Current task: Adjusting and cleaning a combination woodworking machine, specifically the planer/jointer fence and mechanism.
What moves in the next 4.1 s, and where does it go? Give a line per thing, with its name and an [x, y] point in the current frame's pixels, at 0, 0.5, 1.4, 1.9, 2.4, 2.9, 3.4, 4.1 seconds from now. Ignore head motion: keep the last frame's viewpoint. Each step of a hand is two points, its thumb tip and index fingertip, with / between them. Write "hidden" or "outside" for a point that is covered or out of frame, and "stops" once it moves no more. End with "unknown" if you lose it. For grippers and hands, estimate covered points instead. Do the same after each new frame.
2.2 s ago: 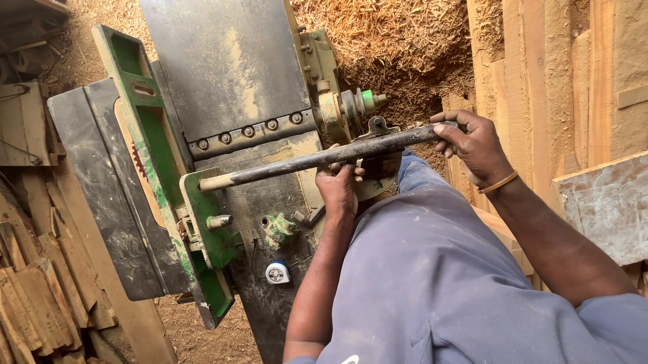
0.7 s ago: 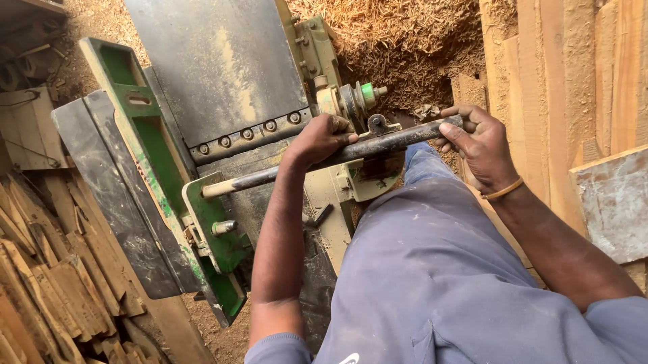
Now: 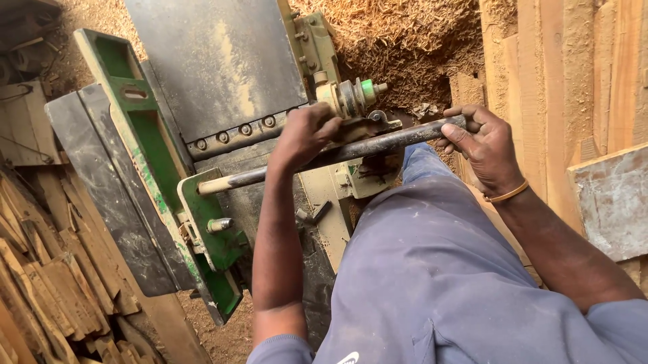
curved brown metal shim: [354, 128] [341, 164] [357, 195] [351, 210] [344, 201] [342, 199] [350, 181] [354, 176]
curved brown metal shim: hidden hidden hidden [375, 181] [375, 181] [381, 179] [395, 186] [385, 182]
left hand: [337, 121]/[335, 128] [317, 168]/[322, 170] [362, 203]/[357, 189] [343, 209]/[339, 204] [336, 201]/[333, 197] [335, 197]/[334, 195] [355, 182]/[350, 177] [348, 181]/[331, 174]
right hand: [447, 127]/[446, 113] [446, 125]/[445, 113] [373, 203]/[355, 168] [390, 184]/[387, 167] [393, 188]/[395, 165] [390, 186]/[391, 173] [404, 187]/[403, 185] [398, 180]/[392, 175]

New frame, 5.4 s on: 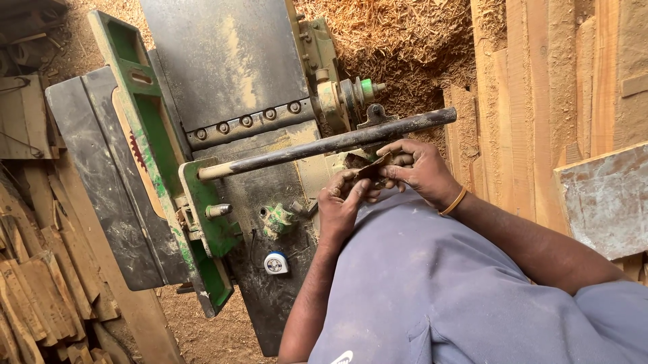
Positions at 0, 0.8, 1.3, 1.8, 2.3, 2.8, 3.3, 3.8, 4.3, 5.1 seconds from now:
curved brown metal shim: [354, 161] [354, 161] [354, 161] [354, 161] [354, 161] [354, 161] [364, 165] [368, 175] [381, 139] [376, 136]
curved brown metal shim: [373, 168] [365, 158] [366, 151] [369, 150] [372, 147] hidden hidden hidden hidden hidden
left hand: [365, 183]/[364, 174] [357, 164]/[360, 162] [363, 147]/[368, 148] [361, 152]/[368, 153] [357, 151]/[366, 153] [349, 169]/[340, 158] [360, 174]/[354, 166] [353, 182]/[350, 179] [361, 145]/[363, 139] [358, 152]/[363, 145]
right hand: [384, 169]/[379, 155] [442, 118]/[440, 107] [451, 122]/[448, 108] [445, 119]/[443, 107] [443, 116]/[441, 105] [446, 112]/[442, 106] [390, 160]/[384, 144] [394, 155]/[389, 145] [398, 142]/[397, 135] [390, 150]/[388, 131]

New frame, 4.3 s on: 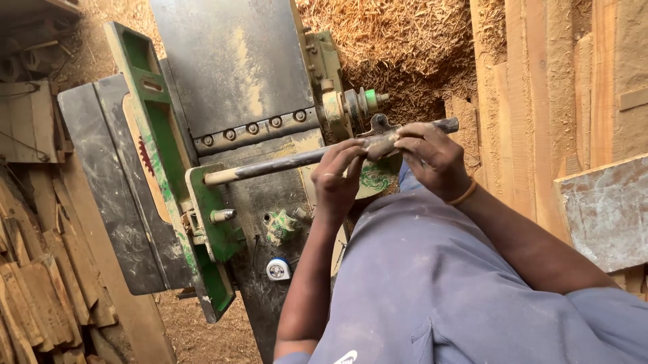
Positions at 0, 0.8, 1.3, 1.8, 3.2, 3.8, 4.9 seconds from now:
left hand: [363, 153]/[364, 147] [359, 159]/[364, 153] [371, 155]/[362, 138] [361, 155]/[358, 138] [370, 169]/[364, 154] [370, 142]/[374, 133] [356, 160]/[346, 139]
right hand: [398, 150]/[397, 143] [390, 158]/[388, 140] [380, 152]/[382, 132] [379, 155]/[380, 135] [387, 154]/[391, 141] [389, 160]/[386, 134] [380, 152]/[376, 133]

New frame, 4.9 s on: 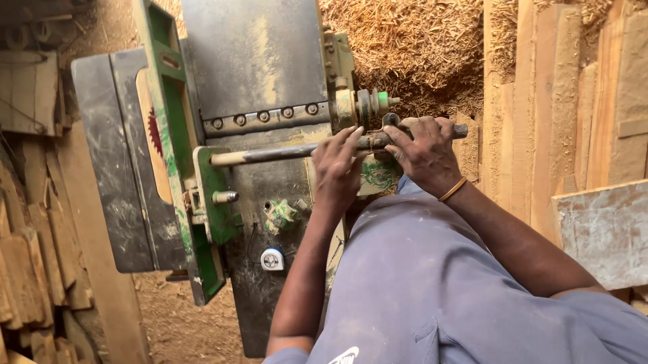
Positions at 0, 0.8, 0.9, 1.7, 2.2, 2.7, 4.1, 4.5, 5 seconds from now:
curved brown metal shim: [378, 141] [385, 138] [390, 135] [390, 135] hidden hidden hidden hidden hidden
green cast-iron clamp cap: [280, 214] [273, 219] [271, 216] [282, 198] [399, 141] [398, 139] [387, 150] [388, 148] [395, 145]
locking bolt with black handle: [305, 206] [305, 206] [305, 206] [332, 210] [443, 200] [437, 192] [379, 133] [383, 118] [394, 121]
left hand: [365, 155]/[357, 133] [272, 230]/[257, 220] [279, 229]/[261, 217] [303, 209]/[278, 185] [394, 155]/[408, 126] [402, 153]/[408, 122] [397, 173]/[369, 114] [395, 171]/[369, 112] [390, 168]/[379, 126]
right hand: [389, 150]/[387, 130] [372, 164]/[373, 148] [348, 191]/[341, 186] [338, 215]/[327, 212] [448, 210]/[441, 205] [445, 202]/[436, 195] [392, 129]/[398, 128] [386, 121]/[371, 103] [393, 119]/[400, 122]

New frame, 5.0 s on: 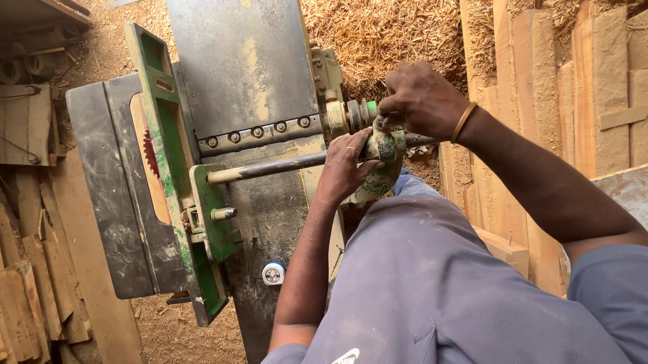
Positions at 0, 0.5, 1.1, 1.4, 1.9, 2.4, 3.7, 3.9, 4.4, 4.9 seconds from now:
green cast-iron clamp cap: [386, 145] [379, 149] [378, 150] [373, 148] [368, 148] [375, 149] [367, 147] stops
locking bolt with black handle: [384, 120] [377, 123] [373, 119] [373, 117] [355, 119] [374, 119] [406, 102] [405, 98] [404, 99] [397, 109]
left hand: [383, 167]/[369, 127] [380, 164]/[369, 127] [380, 164]/[367, 133] [377, 163]/[364, 132] [378, 158]/[365, 136] [370, 166]/[356, 127] [292, 207]/[266, 198] [178, 332]/[162, 335] [162, 326]/[159, 303] [170, 323]/[170, 298]
right hand: [382, 118]/[390, 120] [380, 134]/[378, 127] [372, 113]/[356, 97] [379, 121]/[380, 102] [354, 132]/[342, 109] [378, 127]/[357, 109] [422, 105]/[430, 104] [425, 103]/[429, 99] [426, 103]/[429, 98] [411, 114]/[418, 108]

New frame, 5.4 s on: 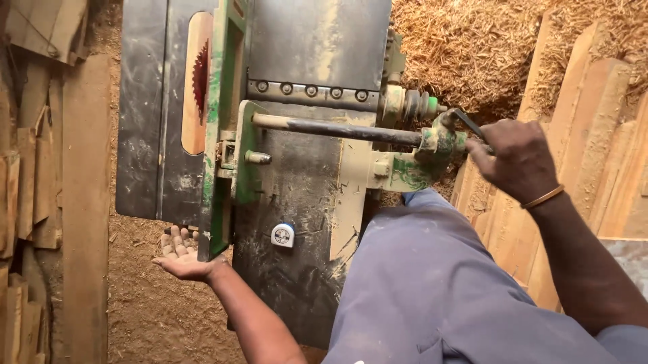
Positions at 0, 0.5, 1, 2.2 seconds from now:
locking bolt with black handle: [466, 121] [454, 112] [452, 108] [458, 121]
left hand: [153, 261]/[163, 234] [163, 250]/[170, 230] stops
right hand: [469, 143]/[484, 139] [427, 139]/[453, 128] [446, 74]/[436, 74] [466, 116]/[471, 104]

